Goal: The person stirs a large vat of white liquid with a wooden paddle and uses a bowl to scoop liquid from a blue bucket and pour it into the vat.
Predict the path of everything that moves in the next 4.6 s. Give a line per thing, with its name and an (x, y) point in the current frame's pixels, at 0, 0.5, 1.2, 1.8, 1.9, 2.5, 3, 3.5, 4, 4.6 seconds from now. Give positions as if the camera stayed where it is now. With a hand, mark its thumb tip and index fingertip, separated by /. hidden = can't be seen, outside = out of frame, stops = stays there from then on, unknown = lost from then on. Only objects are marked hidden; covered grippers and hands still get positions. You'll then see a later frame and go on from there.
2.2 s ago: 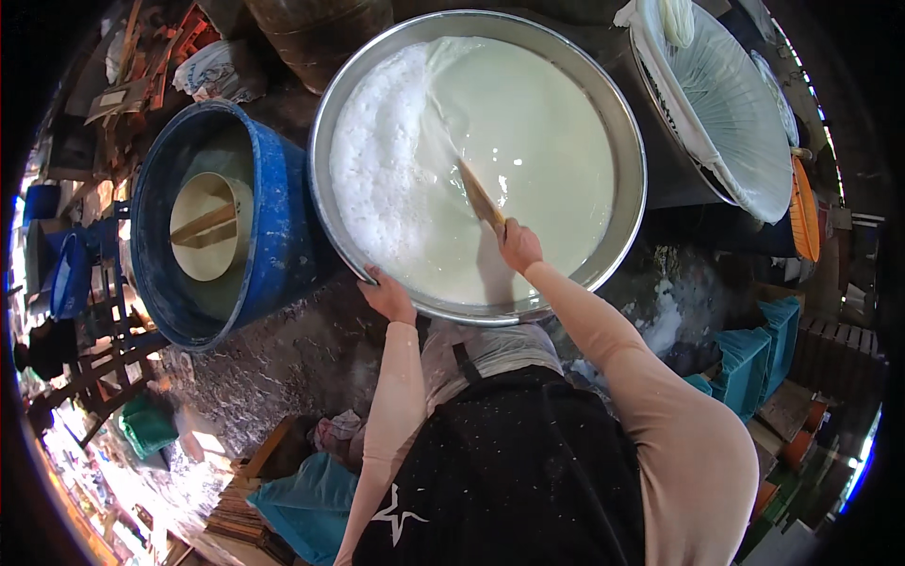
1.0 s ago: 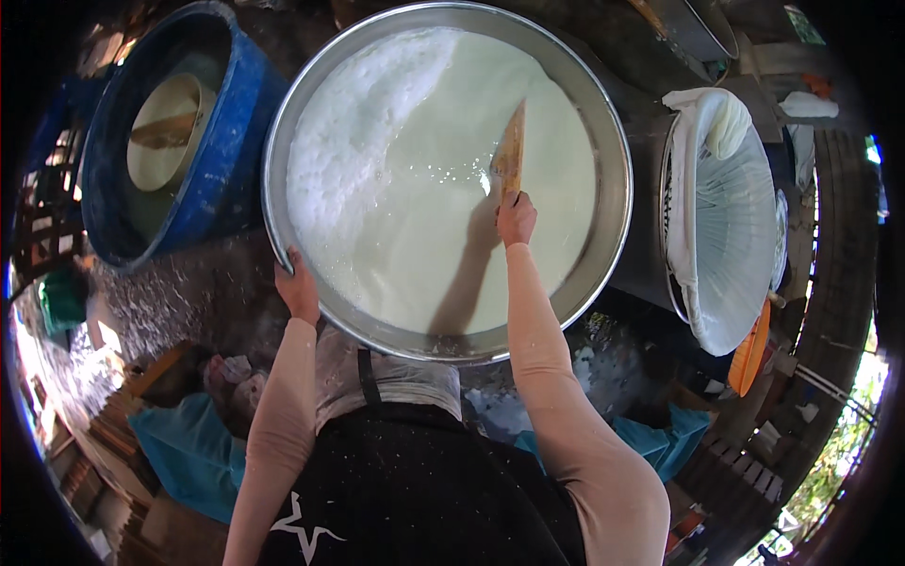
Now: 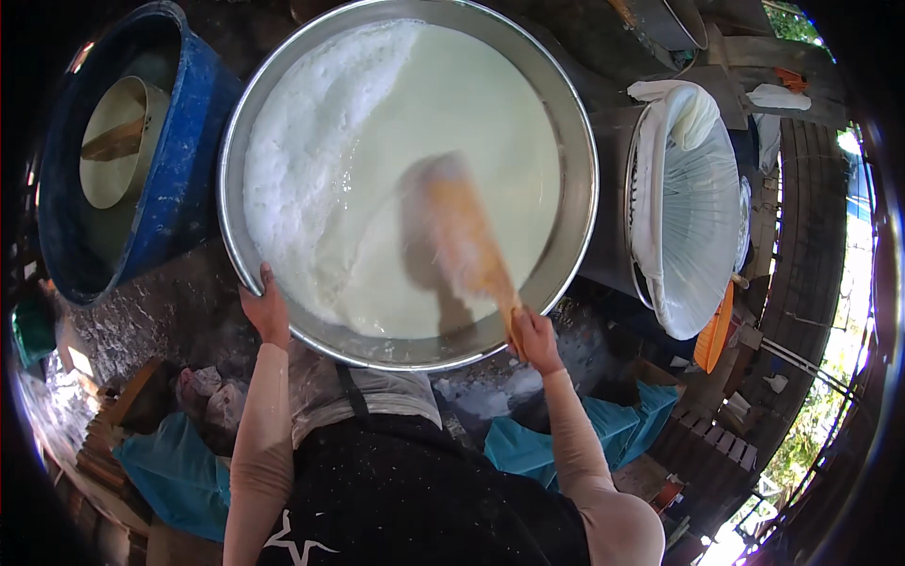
wooden paddle: (471, 248) (473, 149) (417, 307) (503, 134) (491, 142) (416, 260) (504, 226) (472, 151) (416, 260) (511, 185)
right hand: (520, 306)/(510, 321) (478, 176)/(472, 190) (464, 335)/(470, 332) (510, 177)/(502, 188) (495, 175)/(490, 187) (438, 296)/(443, 298) (541, 285)/(534, 298) (477, 180)/(472, 193) (441, 300)/(445, 299) (532, 250)/(523, 262)

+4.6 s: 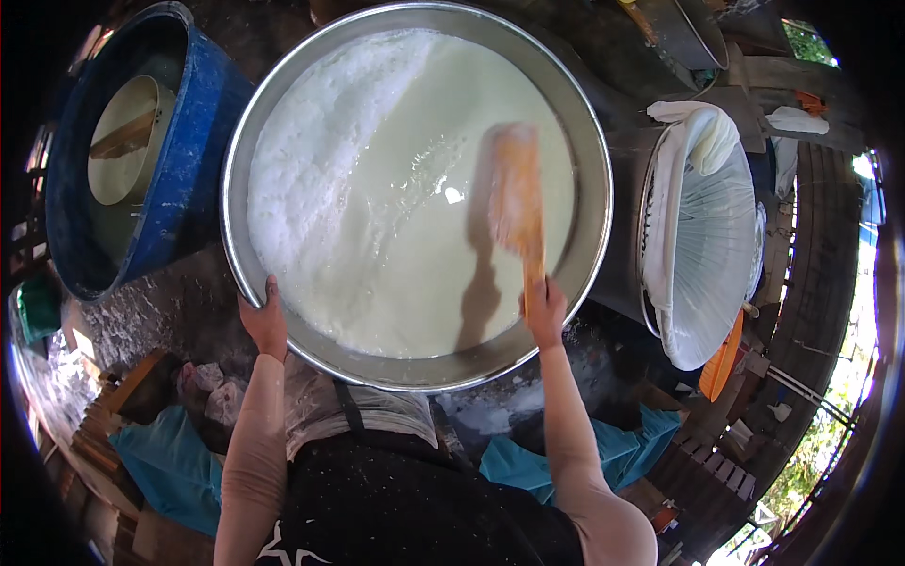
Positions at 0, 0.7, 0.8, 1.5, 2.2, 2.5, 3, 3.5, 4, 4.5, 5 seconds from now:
wooden paddle: (520, 207) (444, 210) (428, 244) (496, 234) (432, 206) (408, 281) (510, 233) (473, 166) (413, 285) (473, 272) (484, 156)
right hand: (538, 275)/(529, 286) (457, 249)/(458, 255) (445, 282)/(448, 282) (531, 302)/(522, 315) (443, 241)/(444, 252) (432, 316)/(437, 313) (543, 303)/(533, 313) (478, 199)/(475, 210) (435, 321)/(441, 317) (536, 319)/(533, 338) (492, 189)/(487, 201)

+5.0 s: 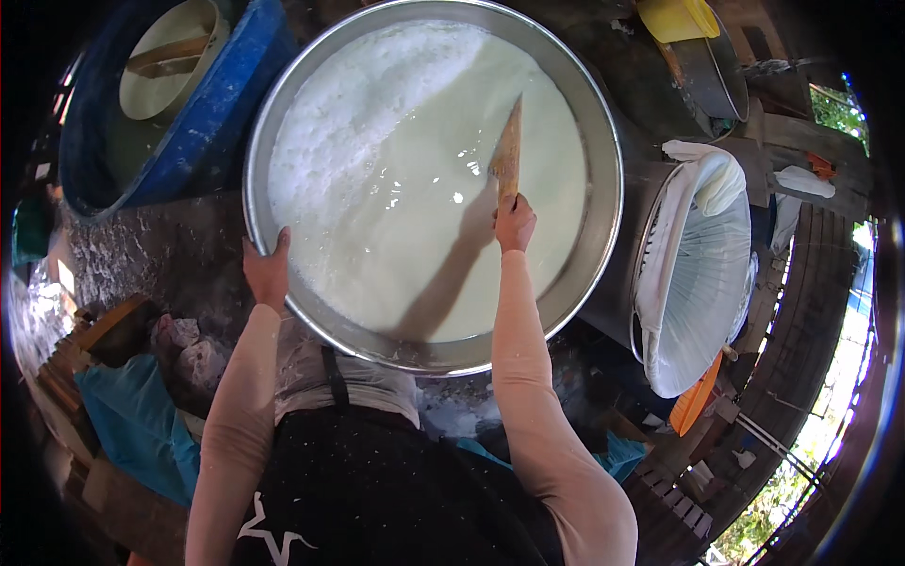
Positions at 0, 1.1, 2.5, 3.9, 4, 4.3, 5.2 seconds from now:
wooden paddle: (508, 158) (517, 229) (492, 232) (505, 233) (516, 217) (517, 156) (402, 320)
left hand: (287, 228)/(264, 227) (287, 232)/(266, 227) (268, 228)/(245, 224) (272, 228)/(245, 221) (270, 228)/(243, 222) (270, 229)/(240, 223) (281, 224)/(254, 211)
right hand: (509, 191)/(501, 202) (529, 298)/(517, 312) (510, 302)/(497, 317) (511, 312)/(500, 318) (514, 292)/(504, 297) (504, 194)/(499, 200) (443, 351)/(449, 354)

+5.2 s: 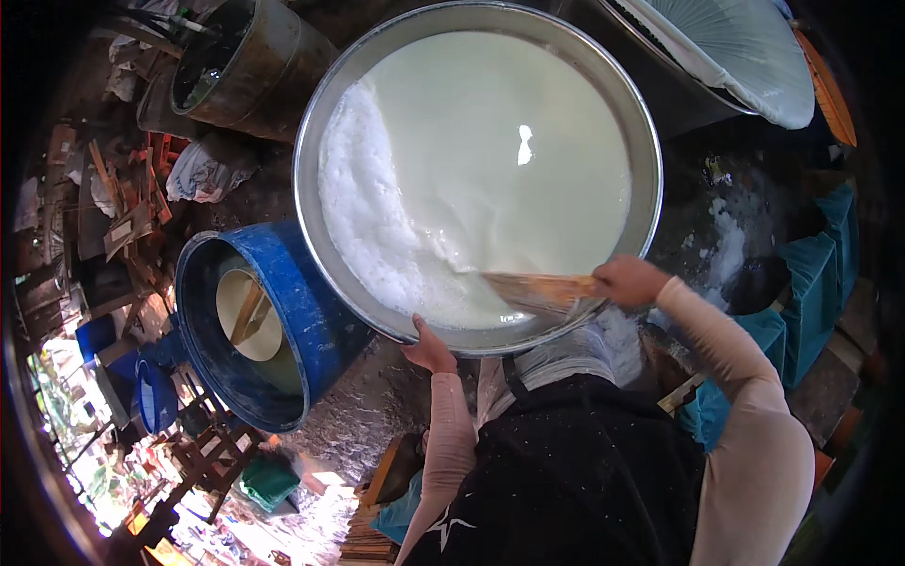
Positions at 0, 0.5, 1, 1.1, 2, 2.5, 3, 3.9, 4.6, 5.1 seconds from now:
wooden paddle: (546, 290) (488, 98) (481, 191) (491, 220) (489, 92) (480, 178) (547, 293) (470, 151) (541, 295) (497, 86)
right hand: (595, 282)/(605, 278) (521, 130)/(526, 135) (507, 210)/(515, 209) (520, 238)/(528, 236) (528, 127)/(533, 134) (507, 202)/(515, 201) (594, 285)/(603, 281) (498, 169)/(504, 169) (596, 280)/(604, 276) (536, 122)/(540, 129)

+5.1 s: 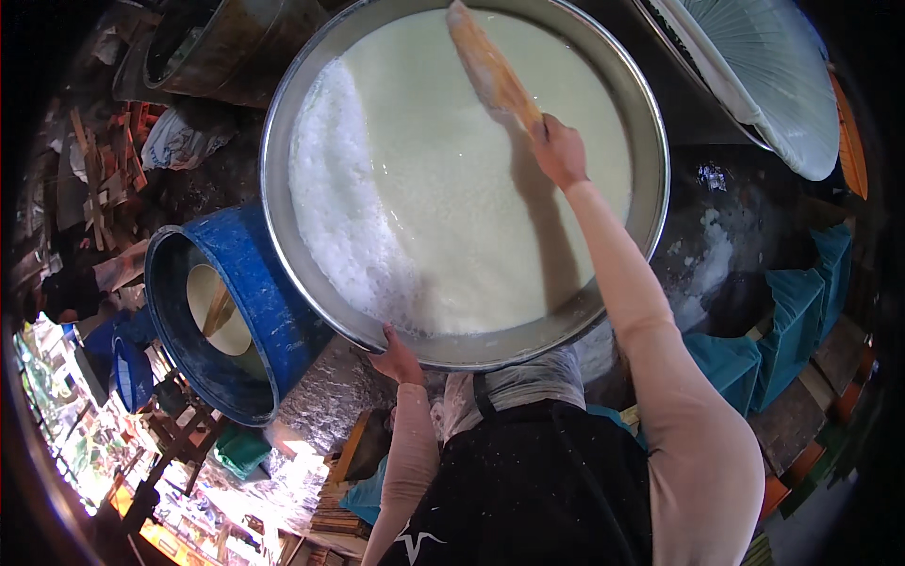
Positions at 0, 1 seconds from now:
wooden paddle: (496, 75) (515, 311)
right hand: (535, 121)/(539, 128) (571, 307)/(580, 302)

